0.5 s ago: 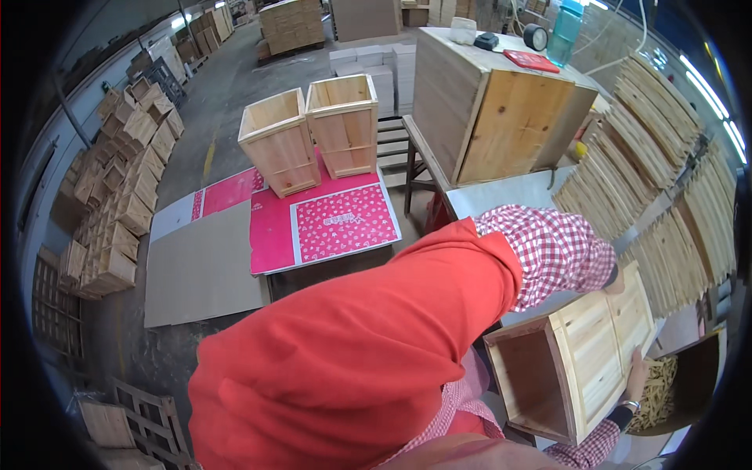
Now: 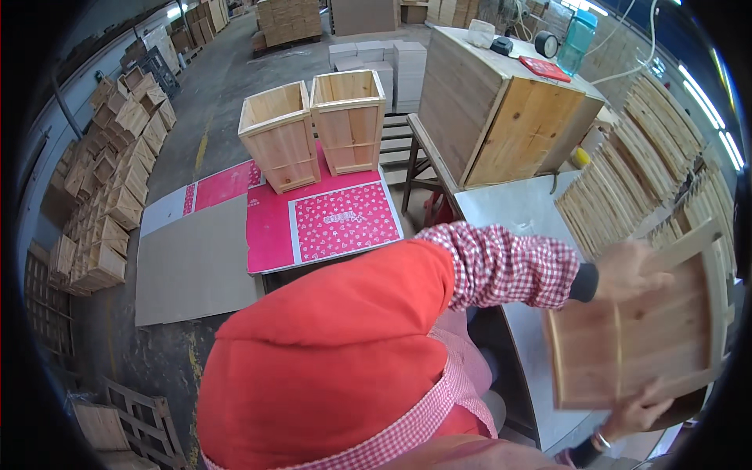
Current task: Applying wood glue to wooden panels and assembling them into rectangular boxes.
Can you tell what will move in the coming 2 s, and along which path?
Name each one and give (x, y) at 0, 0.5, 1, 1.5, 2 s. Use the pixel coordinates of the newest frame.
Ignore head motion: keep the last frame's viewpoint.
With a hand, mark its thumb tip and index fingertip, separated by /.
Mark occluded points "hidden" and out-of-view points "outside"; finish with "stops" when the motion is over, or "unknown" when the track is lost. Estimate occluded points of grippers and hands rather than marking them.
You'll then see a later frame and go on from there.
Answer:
tapered wooden box: (635, 329) (619, 320) (604, 308) (631, 361) (611, 340)
left hand: (655, 283)/(641, 269) (619, 290)/(618, 270) (601, 258)/(610, 230) (662, 360)/(682, 346) (662, 332)/(676, 323)
right hand: (653, 379)/(666, 383) (621, 374)/(634, 374) (607, 376)/(611, 367) (615, 347)/(605, 348) (620, 380)/(615, 381)

